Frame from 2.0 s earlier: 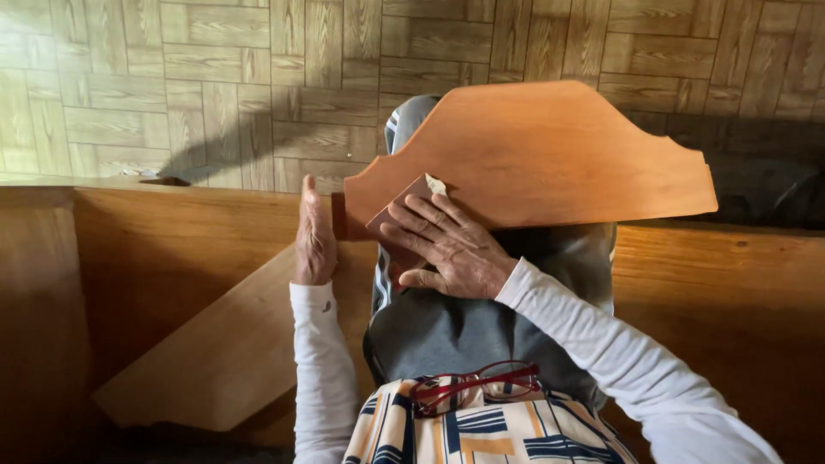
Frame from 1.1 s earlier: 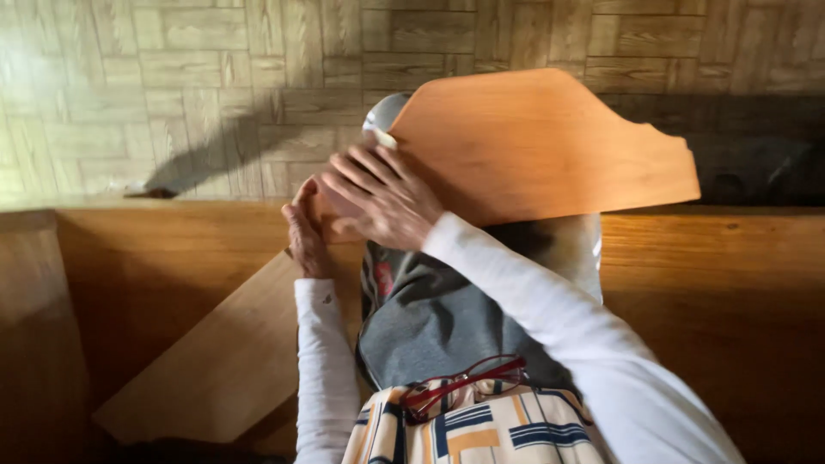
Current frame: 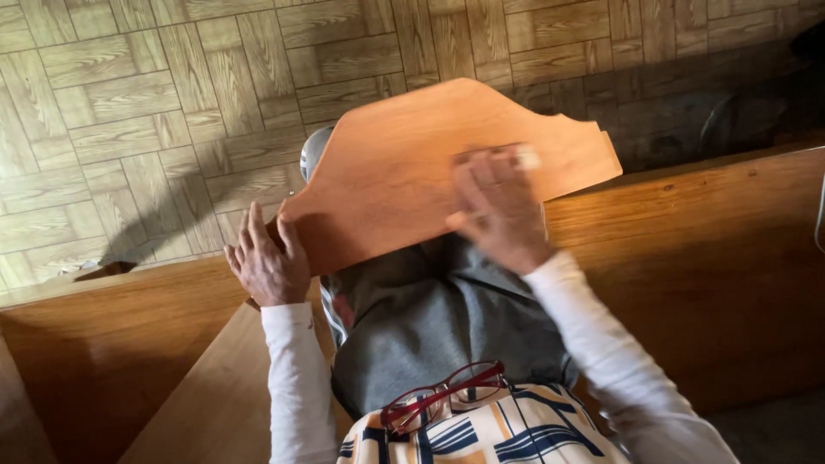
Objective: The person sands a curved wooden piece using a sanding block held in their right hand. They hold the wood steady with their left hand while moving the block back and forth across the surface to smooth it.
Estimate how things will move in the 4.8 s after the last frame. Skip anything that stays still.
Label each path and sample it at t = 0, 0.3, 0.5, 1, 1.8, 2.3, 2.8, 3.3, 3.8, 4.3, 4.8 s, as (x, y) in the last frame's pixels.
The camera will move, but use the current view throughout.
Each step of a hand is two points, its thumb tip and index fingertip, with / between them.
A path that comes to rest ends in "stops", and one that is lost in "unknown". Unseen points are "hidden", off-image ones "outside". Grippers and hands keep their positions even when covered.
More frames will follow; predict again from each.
curved orange wooden panel: (438, 174) (434, 178) (432, 184) (428, 182) (434, 190) (433, 183) (415, 187) (426, 187) stops
reddish-brown sandpaper block: (492, 177) (352, 202) (419, 207) (562, 193) (259, 224) (525, 209) (448, 210) (248, 240) (310, 251) (323, 243) (254, 227)
left hand: (289, 216)/(258, 201) (272, 207)/(260, 197) (269, 207)/(260, 195) (236, 220)/(237, 207) (172, 256)/(222, 209) (182, 250)/(230, 208) (176, 250)/(226, 204) (177, 257)/(223, 208) (181, 253)/(226, 206) (174, 260)/(221, 212) (171, 254)/(196, 218)
right hand: (448, 217)/(455, 172) (321, 269)/(313, 213) (381, 253)/(371, 206) (530, 234)/(534, 180) (270, 295)/(230, 238) (509, 266)/(487, 212) (442, 276)/(415, 219) (263, 312)/(216, 258) (325, 328)/(278, 275) (328, 317)/(286, 266) (251, 296)/(226, 243)

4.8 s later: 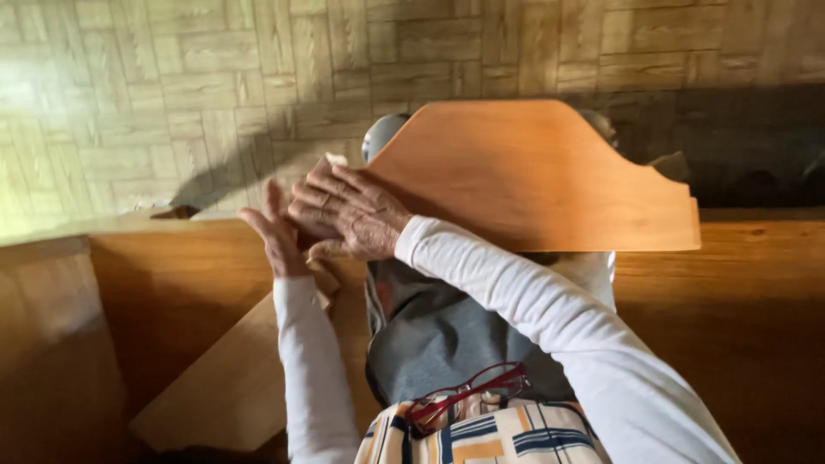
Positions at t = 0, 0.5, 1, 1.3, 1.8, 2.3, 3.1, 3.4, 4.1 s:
reddish-brown sandpaper block: (325, 196) (431, 221) (393, 191) (467, 205) (403, 161) (492, 186) (673, 200) (551, 158) (605, 152)
left hand: (245, 208)/(270, 177) (287, 202)/(292, 159) (318, 192)/(310, 170) (341, 186)/(337, 171) (350, 185)/(334, 172) (351, 175)/(338, 155) (366, 168)/(357, 164) (354, 168)/(347, 171) (355, 163)/(342, 182)
right hand: (313, 261)/(297, 207) (409, 290)/(389, 232) (374, 252)/(361, 203) (443, 251)/(426, 207) (380, 213)/(369, 170) (456, 228)/(449, 184) (622, 216)/(662, 178) (496, 185)/(513, 136) (548, 171)/(550, 141)

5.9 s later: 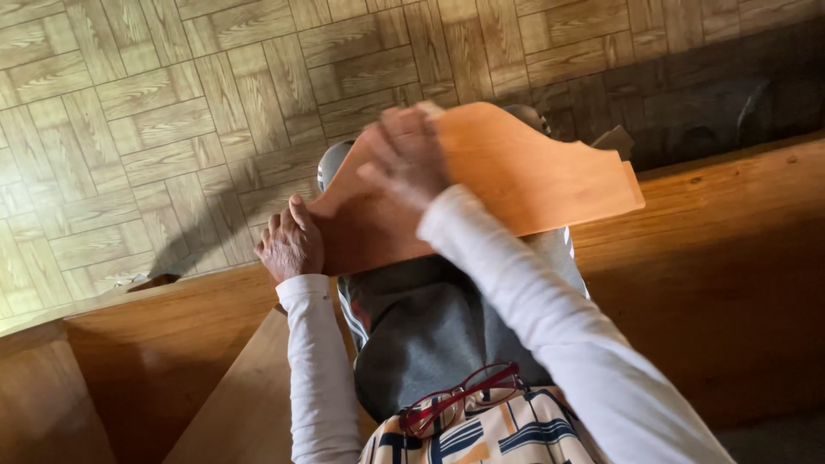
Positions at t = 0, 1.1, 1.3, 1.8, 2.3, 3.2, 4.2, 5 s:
reddish-brown sandpaper block: (405, 137) (435, 129) (550, 146) (426, 184) (593, 152) (550, 176) (586, 183) (483, 211)
right hand: (423, 126)/(408, 112) (394, 143)/(398, 139) (504, 151)/(516, 127) (394, 218)/(384, 187) (544, 168)/(552, 133) (501, 208)/(515, 164) (518, 209)/(545, 163) (433, 246)/(459, 189)

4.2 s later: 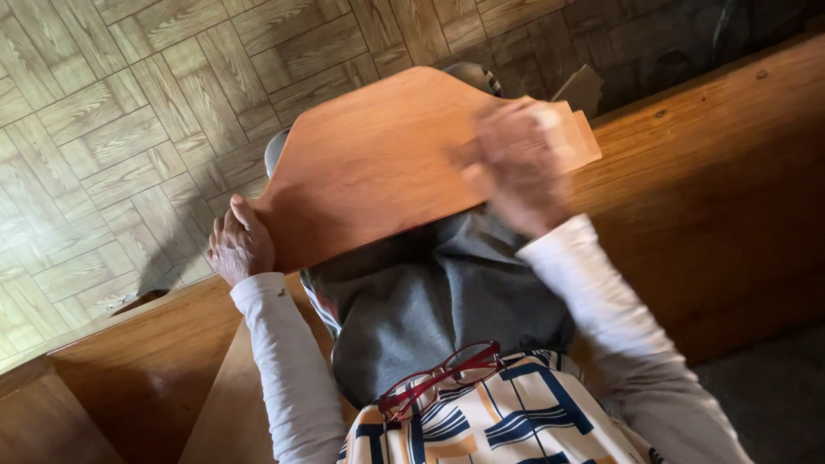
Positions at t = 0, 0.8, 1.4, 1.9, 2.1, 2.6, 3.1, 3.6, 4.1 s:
reddish-brown sandpaper block: (518, 135) (416, 182) (540, 127) (430, 166) (547, 136) (460, 160) (528, 116) (508, 122) (303, 182)
left hand: (237, 198)/(244, 219) (234, 201)/(237, 215) (231, 203)/(238, 213) (235, 201)/(239, 218) (233, 199)/(241, 218) (228, 201)/(234, 216) (233, 205)/(243, 212) (205, 240)/(211, 234) (204, 236)/(218, 233)
right hand: (455, 174)/(472, 121) (371, 227)/(385, 164) (474, 154)/(516, 95) (388, 221)/(399, 153) (489, 163)/(515, 105) (407, 212)/(430, 162) (478, 141)/(520, 86) (464, 161)/(488, 97) (274, 239)/(268, 169)

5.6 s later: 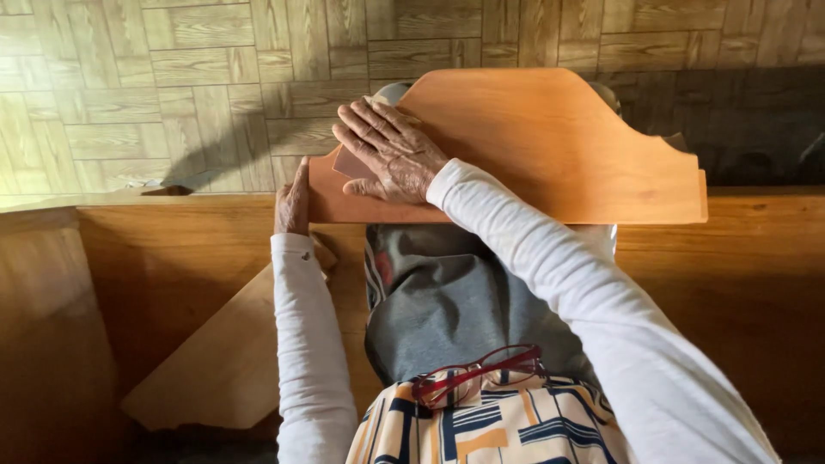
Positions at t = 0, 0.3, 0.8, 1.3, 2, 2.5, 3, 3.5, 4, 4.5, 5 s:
curved orange wooden panel: (503, 151) (498, 154) (498, 150) (505, 149) (503, 150) (485, 157) (476, 158) (486, 155) (495, 151) stops
reddish-brown sandpaper block: (374, 144) (539, 123) (600, 156) (340, 152) (662, 188) (477, 176) (295, 192) (334, 190) (388, 196) (309, 166) (576, 185)
left hand: (310, 163)/(320, 186) (313, 163)/(322, 182) (309, 159)/(321, 183) (306, 154)/(330, 172) (296, 161)/(325, 170) (266, 174)/(314, 144) (249, 193)/(313, 149) (251, 191)/(313, 147) (251, 198)/(311, 153) (250, 190)/(298, 160) (308, 174)/(325, 187)
right hand: (349, 198)/(338, 128) (507, 166)/(503, 122) (571, 200)/(570, 148) (330, 204)/(306, 153) (629, 229)/(633, 173) (464, 227)/(443, 179) (282, 242)/(257, 191) (324, 245)/(303, 191) (362, 244)/(346, 191) (283, 207)/(274, 157) (550, 221)/(552, 167)

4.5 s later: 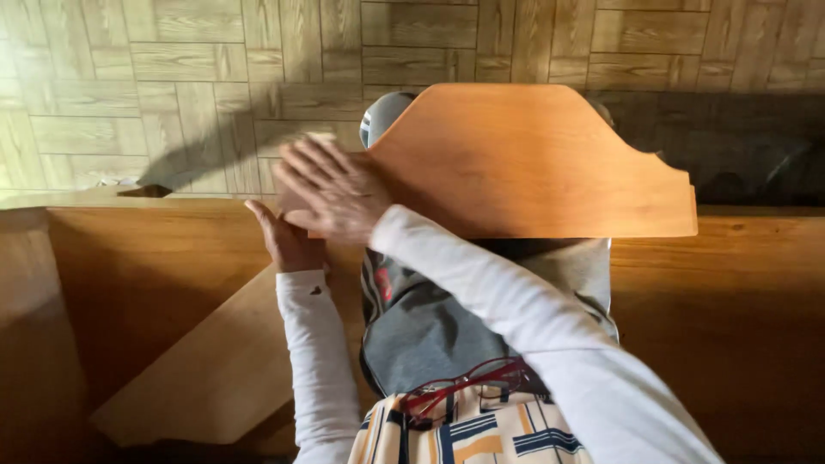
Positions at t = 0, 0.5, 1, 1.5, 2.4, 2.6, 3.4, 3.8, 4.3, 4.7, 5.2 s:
reddish-brown sandpaper block: (313, 174) (583, 204) (344, 162) (433, 165) (600, 133) (585, 129) (350, 153) (626, 187) (535, 183) (325, 194) (579, 199)
left hand: (250, 196)/(299, 165) (311, 182)/(327, 194) (311, 184)/(324, 181) (314, 187)/(328, 192) (304, 182)/(326, 183) (273, 186)/(315, 167) (275, 188)/(303, 186) (279, 184)/(311, 175) (256, 195)/(311, 163) (261, 196)/(291, 171) (245, 204)/(310, 167)
right hand: (285, 216)/(278, 164) (556, 238)/(560, 184) (331, 213)/(309, 162) (414, 209)/(398, 159) (565, 163)/(581, 102) (552, 162)/(564, 102) (329, 197)/(312, 143) (583, 226)/(593, 167) (506, 225)/(507, 172) (310, 248)/(286, 181) (541, 236)/(544, 185)

